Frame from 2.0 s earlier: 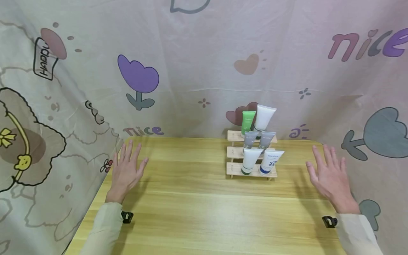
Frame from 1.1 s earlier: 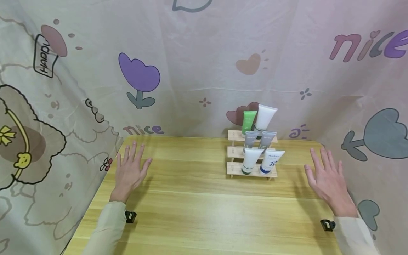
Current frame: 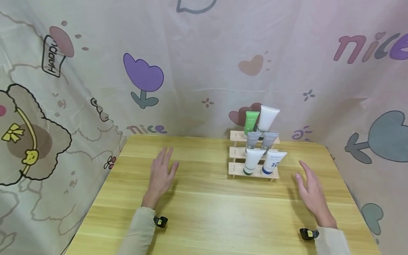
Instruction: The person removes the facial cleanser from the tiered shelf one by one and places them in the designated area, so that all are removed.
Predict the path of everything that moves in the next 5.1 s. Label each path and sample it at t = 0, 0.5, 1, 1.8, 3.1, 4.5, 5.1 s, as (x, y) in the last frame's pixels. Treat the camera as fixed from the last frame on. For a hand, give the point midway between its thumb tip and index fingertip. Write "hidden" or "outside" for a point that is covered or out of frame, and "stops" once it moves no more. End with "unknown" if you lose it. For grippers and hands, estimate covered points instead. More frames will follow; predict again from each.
left hand: (170, 157) (189, 157) (209, 162) (231, 154) (238, 123) (246, 121) (240, 121)
right hand: (297, 169) (289, 171) (277, 173) stops

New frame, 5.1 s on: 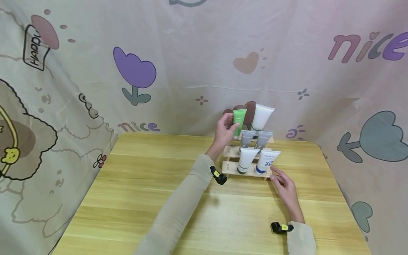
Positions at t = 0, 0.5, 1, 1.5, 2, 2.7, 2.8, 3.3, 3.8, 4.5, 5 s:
green cleanser tube: (238, 123) (231, 128) (226, 133) (217, 142) (211, 147) (206, 149) (206, 150) (206, 151) stops
left hand: (235, 120) (227, 122) (219, 124) (209, 133) (203, 141) (199, 143) (199, 144) stops

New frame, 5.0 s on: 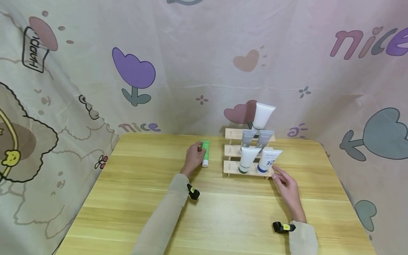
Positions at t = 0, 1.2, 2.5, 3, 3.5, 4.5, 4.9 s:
white tube with dark green cap: (261, 118) (261, 118) (261, 118) (262, 118) (262, 118) (260, 119) (251, 112)
left hand: (200, 147) (216, 130) (248, 113) (255, 107) (257, 107) (254, 112) (246, 103)

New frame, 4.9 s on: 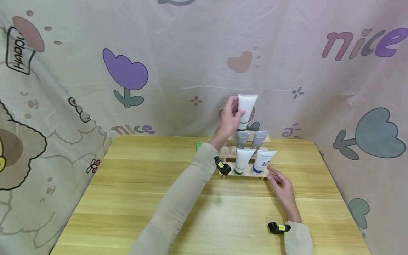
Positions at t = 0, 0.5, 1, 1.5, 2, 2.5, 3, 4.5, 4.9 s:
white tube with dark green cap: (245, 113) (227, 117) (218, 130) (210, 134) (209, 139) (205, 143) (204, 147) (185, 153) (185, 153)
left hand: (240, 104) (221, 105) (211, 117) (204, 127) (200, 130) (196, 139) (195, 144) (178, 150) (178, 149)

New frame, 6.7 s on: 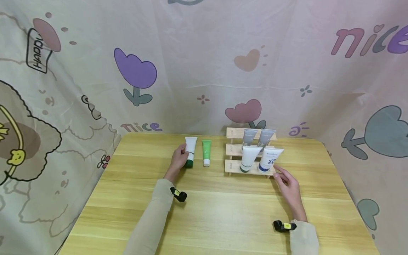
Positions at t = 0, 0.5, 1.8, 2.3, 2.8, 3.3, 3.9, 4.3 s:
left hand: (182, 148) (183, 149) (209, 140) (222, 137) (232, 134) (238, 132) (244, 134) (244, 138)

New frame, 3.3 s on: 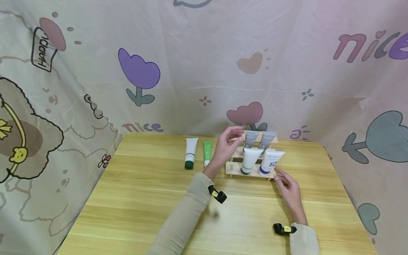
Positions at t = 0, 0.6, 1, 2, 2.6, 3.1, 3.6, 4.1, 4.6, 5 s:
grey tube with white cap: (250, 142) (250, 142) (250, 142) (238, 143) (230, 148) (225, 156) (222, 162) (220, 169) (212, 170) (203, 167)
left hand: (240, 133) (246, 136) (246, 140) (234, 141) (224, 144) (218, 150) (215, 158) (213, 165) (205, 167) (195, 163)

